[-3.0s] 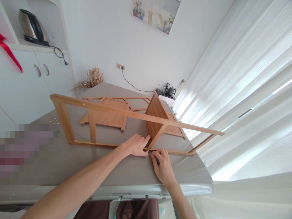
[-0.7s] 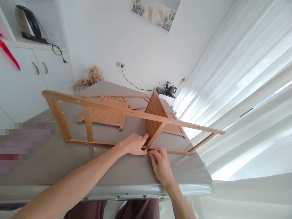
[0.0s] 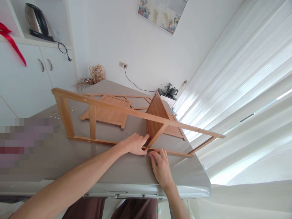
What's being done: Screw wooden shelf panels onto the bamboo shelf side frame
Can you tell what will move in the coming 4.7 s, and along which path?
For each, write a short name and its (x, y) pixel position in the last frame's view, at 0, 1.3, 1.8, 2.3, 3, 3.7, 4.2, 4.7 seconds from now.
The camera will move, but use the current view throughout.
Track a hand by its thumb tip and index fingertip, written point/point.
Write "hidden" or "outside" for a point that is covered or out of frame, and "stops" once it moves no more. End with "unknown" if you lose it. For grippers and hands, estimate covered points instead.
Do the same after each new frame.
right hand: (153, 156)/(149, 155) (152, 155)/(149, 155) (152, 155)/(149, 155) (159, 155)/(153, 150) (155, 155)/(153, 152) (154, 154)/(151, 154) stops

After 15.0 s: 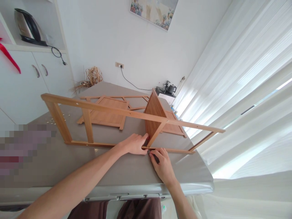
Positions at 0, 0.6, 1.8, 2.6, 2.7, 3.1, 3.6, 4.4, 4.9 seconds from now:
small dark-handled hex key: (156, 158) (154, 157) (153, 153) (156, 157) (153, 152) (154, 158) (153, 157) (153, 157) (152, 153)

